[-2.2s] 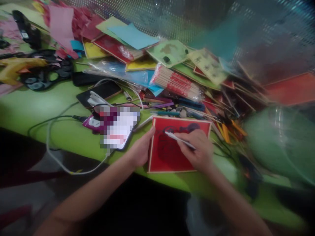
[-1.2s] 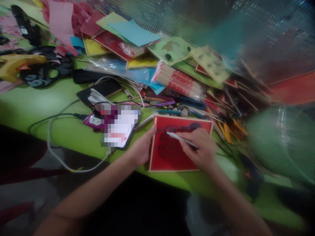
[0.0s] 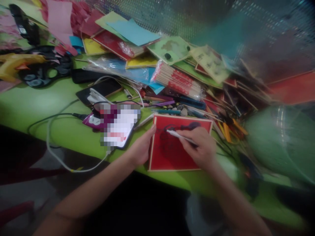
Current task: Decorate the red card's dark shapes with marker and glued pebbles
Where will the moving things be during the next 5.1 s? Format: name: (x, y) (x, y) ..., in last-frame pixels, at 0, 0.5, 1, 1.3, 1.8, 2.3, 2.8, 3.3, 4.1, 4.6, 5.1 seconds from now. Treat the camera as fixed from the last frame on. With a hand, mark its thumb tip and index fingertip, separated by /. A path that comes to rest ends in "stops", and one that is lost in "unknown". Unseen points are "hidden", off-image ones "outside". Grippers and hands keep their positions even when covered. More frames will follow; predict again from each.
white marker pen: (182, 137) (182, 136) (186, 135) (186, 135) (189, 134) (192, 135) (192, 136) (190, 137) (185, 139) (182, 140) (186, 139)
left hand: (157, 125)/(169, 120) (158, 125)/(169, 122) (157, 124)/(170, 122) (157, 124)/(172, 126) (157, 124)/(169, 124) (156, 122)/(171, 125) (154, 122)/(171, 124) (152, 121)/(168, 122) (156, 122)/(171, 123) stops
right hand: (182, 137)/(176, 133) (183, 137)/(177, 133) (186, 134)/(181, 130) (186, 135)/(181, 130) (189, 134)/(184, 130) (191, 134)/(186, 131) (192, 134)/(187, 132) (190, 136)/(184, 134) (184, 138)/(179, 136) (183, 139)/(177, 137) (187, 138)/(180, 136)

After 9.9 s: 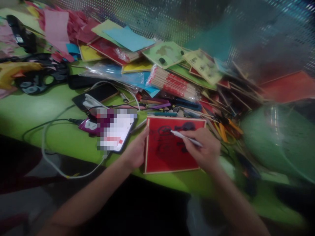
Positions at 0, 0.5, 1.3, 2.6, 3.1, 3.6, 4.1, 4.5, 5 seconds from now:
white marker pen: (186, 138) (185, 138) (186, 137) (185, 138) (186, 139) (183, 139) (184, 139) (185, 140) (180, 141)
right hand: (186, 137)/(180, 135) (185, 137)/(179, 135) (186, 137)/(180, 134) (185, 138)/(180, 136) (185, 138)/(179, 137) (183, 139)/(178, 137) (184, 138)/(178, 136) (184, 138)/(179, 136) (179, 141)/(174, 138)

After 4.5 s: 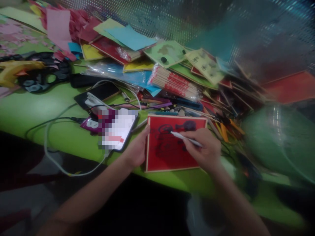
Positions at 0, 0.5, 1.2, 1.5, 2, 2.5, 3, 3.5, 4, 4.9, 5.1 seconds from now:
white marker pen: (186, 139) (181, 141) (184, 139) (183, 139) (182, 139) (183, 139) (183, 138) (182, 139) (183, 139) (178, 140) (179, 139)
right hand: (185, 138)/(180, 136) (180, 140)/(175, 137) (185, 138)/(178, 136) (183, 139)/(177, 136) (182, 139)/(176, 136) (183, 138)/(176, 136) (183, 138)/(178, 136) (183, 138)/(177, 136) (183, 139)/(178, 136) (178, 139)/(172, 136) (179, 138)/(173, 134)

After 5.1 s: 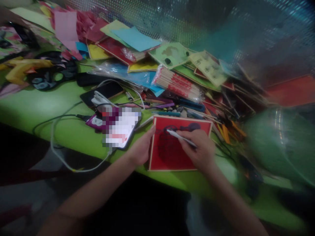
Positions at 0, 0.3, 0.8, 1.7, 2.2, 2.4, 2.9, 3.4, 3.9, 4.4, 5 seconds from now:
white marker pen: (181, 138) (181, 138) (185, 137) (183, 137) (186, 136) (185, 137) (185, 137) (186, 136) (187, 136) (190, 137) (190, 137)
right hand: (181, 138)/(176, 134) (182, 138)/(176, 134) (184, 137)/(178, 132) (182, 137)/(178, 134) (185, 136)/(181, 132) (184, 137)/(180, 132) (184, 136)/(180, 133) (187, 136)/(182, 131) (187, 135)/(182, 132) (190, 135)/(184, 133) (190, 136)/(184, 133)

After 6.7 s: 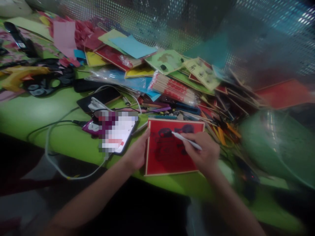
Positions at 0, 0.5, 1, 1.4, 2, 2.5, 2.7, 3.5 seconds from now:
white marker pen: (186, 140) (186, 140) (184, 140) (186, 140) (183, 140) (182, 139) (180, 141) (179, 145)
right hand: (186, 139)/(181, 137) (185, 138)/(180, 136) (183, 140)/(178, 137) (185, 139)/(180, 136) (183, 139)/(178, 135) (182, 139)/(176, 135) (180, 141)/(174, 137) (178, 144)/(173, 142)

